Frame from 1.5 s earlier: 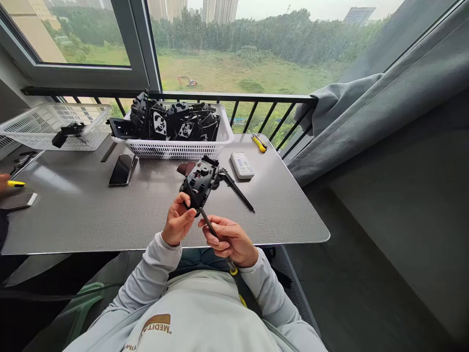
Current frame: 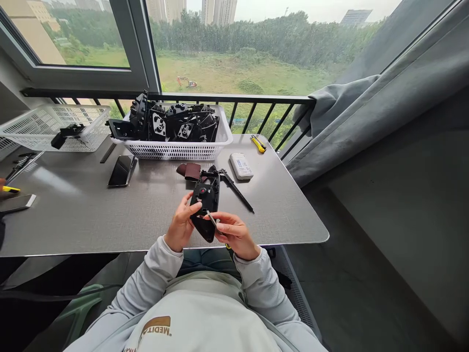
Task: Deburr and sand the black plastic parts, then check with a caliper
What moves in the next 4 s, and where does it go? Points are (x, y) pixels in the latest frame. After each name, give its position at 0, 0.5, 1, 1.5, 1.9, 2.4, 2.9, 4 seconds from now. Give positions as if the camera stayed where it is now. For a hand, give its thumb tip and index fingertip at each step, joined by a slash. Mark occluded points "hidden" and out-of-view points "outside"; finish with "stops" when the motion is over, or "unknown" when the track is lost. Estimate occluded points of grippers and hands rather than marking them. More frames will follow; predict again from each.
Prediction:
black plastic frame part: (204, 203) (191, 191) (185, 189) (189, 191) (186, 191) (184, 192) (184, 192) (173, 190)
metal file with yellow-black handle: (224, 239) (232, 231) (224, 232) (229, 232) (226, 234) (223, 230) (231, 227) (233, 207)
left hand: (199, 202)/(198, 192) (194, 197)/(189, 192) (190, 199)/(183, 197) (200, 203)/(188, 196) (204, 204)/(193, 198) (196, 200)/(187, 198) (197, 201)/(187, 200) (182, 192)/(175, 191)
right hand: (218, 224)/(209, 215) (219, 211)/(217, 204) (208, 219)/(204, 212) (214, 214)/(213, 209) (211, 215)/(210, 209) (211, 216)/(206, 210) (215, 215)/(209, 208) (199, 203)/(197, 198)

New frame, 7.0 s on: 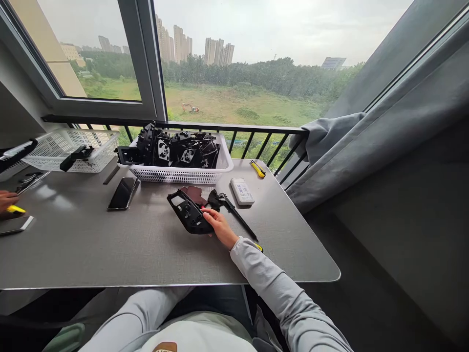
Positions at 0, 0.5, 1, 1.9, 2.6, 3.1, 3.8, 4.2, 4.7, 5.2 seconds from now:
black plastic frame part: (190, 212) (189, 213) (190, 211) (174, 207) (179, 211) stops
folded brown sandpaper: (194, 196) (194, 196) (194, 196) (194, 196) (194, 196) (194, 196) (194, 196) (194, 196) (193, 194) (206, 206)
right hand: (201, 213)/(197, 213) (200, 215)/(196, 214) (201, 214)/(196, 212) (213, 212)/(209, 210) (205, 210)/(201, 203) (212, 211)/(209, 203) (214, 208)/(208, 200) (198, 210)/(196, 206) (196, 214)/(193, 203) (216, 201)/(215, 195)

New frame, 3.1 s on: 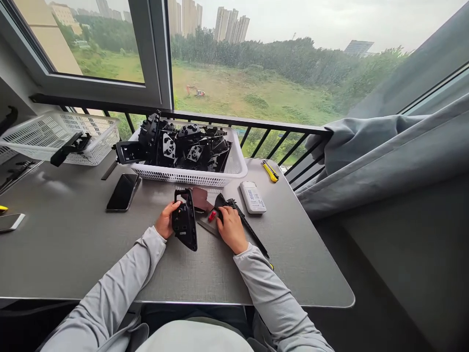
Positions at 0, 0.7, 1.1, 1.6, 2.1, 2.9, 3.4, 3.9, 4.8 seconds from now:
black plastic frame part: (185, 219) (186, 219) (186, 219) (184, 219) (185, 222) (185, 230) (184, 231) (189, 231) (206, 204)
folded brown sandpaper: (199, 199) (199, 199) (199, 199) (199, 198) (214, 216) (199, 230) (199, 234) (218, 223) (233, 204)
left hand: (181, 202)/(182, 204) (183, 203)/(182, 204) (183, 203)/(182, 204) (179, 203)/(181, 204) (181, 204)/(182, 204) (191, 211)/(186, 203) (192, 213)/(188, 204) (191, 212)/(190, 210) (200, 176)/(204, 168)
right hand: (219, 217)/(216, 208) (221, 215)/(215, 206) (205, 218)/(202, 212) (202, 222)/(199, 209) (226, 213)/(226, 205) (207, 218)/(207, 214) (208, 216)/(197, 222) (218, 208)/(214, 207) (235, 182)/(222, 180)

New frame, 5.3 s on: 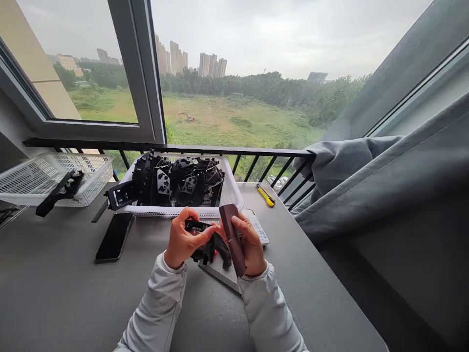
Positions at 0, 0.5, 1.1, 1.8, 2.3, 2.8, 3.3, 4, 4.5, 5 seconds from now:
black plastic frame part: (204, 242) (201, 252) (204, 257) (211, 259) (212, 259) (207, 266) (206, 266) (215, 278) (217, 268) (211, 246)
folded brown sandpaper: (233, 240) (224, 261) (232, 253) (241, 254) (246, 268) (241, 292) (243, 306) (245, 295) (247, 287) (239, 263)
left hand: (212, 224)/(197, 223) (210, 223)/(198, 224) (209, 224)/(204, 230) (217, 229)/(212, 238) (216, 227)/(211, 236) (223, 236)/(208, 239) (219, 239)/(207, 237) (214, 238)/(219, 239) (218, 235)/(222, 234) (210, 221)/(217, 223)
right hand: (231, 218)/(223, 213) (219, 243)/(212, 239) (227, 234)/(220, 230) (233, 237)/(232, 245) (235, 246)/(233, 255) (226, 269)/(224, 274) (233, 299)/(234, 295) unknown

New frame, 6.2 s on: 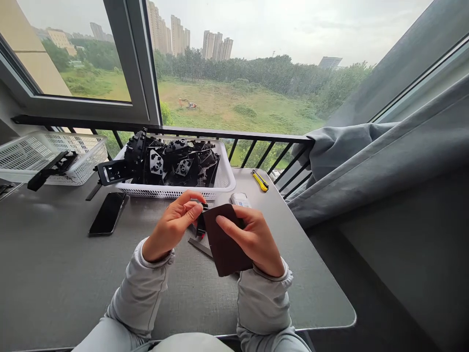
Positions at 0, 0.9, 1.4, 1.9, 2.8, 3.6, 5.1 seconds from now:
black plastic frame part: (201, 220) (198, 212) (199, 201) (202, 212) (194, 231) (195, 231) (206, 240)
left hand: (207, 204)/(206, 206) (201, 199)/(189, 198) (195, 192)/(191, 184) (201, 195)/(202, 193) (205, 209)/(216, 203) (207, 208)/(216, 201) (194, 205)/(205, 207)
right hand: (218, 218)/(213, 223) (220, 211)/(217, 215) (217, 207)/(209, 208) (223, 204)/(216, 206) (223, 211)/(222, 219) (225, 213)/(225, 225) (219, 214)/(219, 221)

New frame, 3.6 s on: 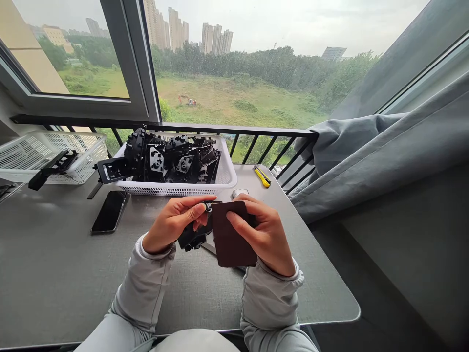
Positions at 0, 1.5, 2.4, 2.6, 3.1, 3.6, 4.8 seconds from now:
black plastic frame part: (196, 229) (208, 237) (205, 227) (207, 225) (208, 229) (205, 226) (206, 217)
left hand: (208, 205)/(217, 198) (195, 202)/(206, 204) (206, 201)/(212, 196) (207, 201)/(212, 196) (209, 204)/(206, 198) (203, 190)/(201, 193) (204, 193)/(204, 194)
right hand: (227, 210)/(227, 221) (220, 211)/(221, 217) (223, 207)/(222, 216) (227, 205)/(228, 217) (230, 202)/(229, 211) (225, 204)/(219, 205) (224, 204)/(221, 210)

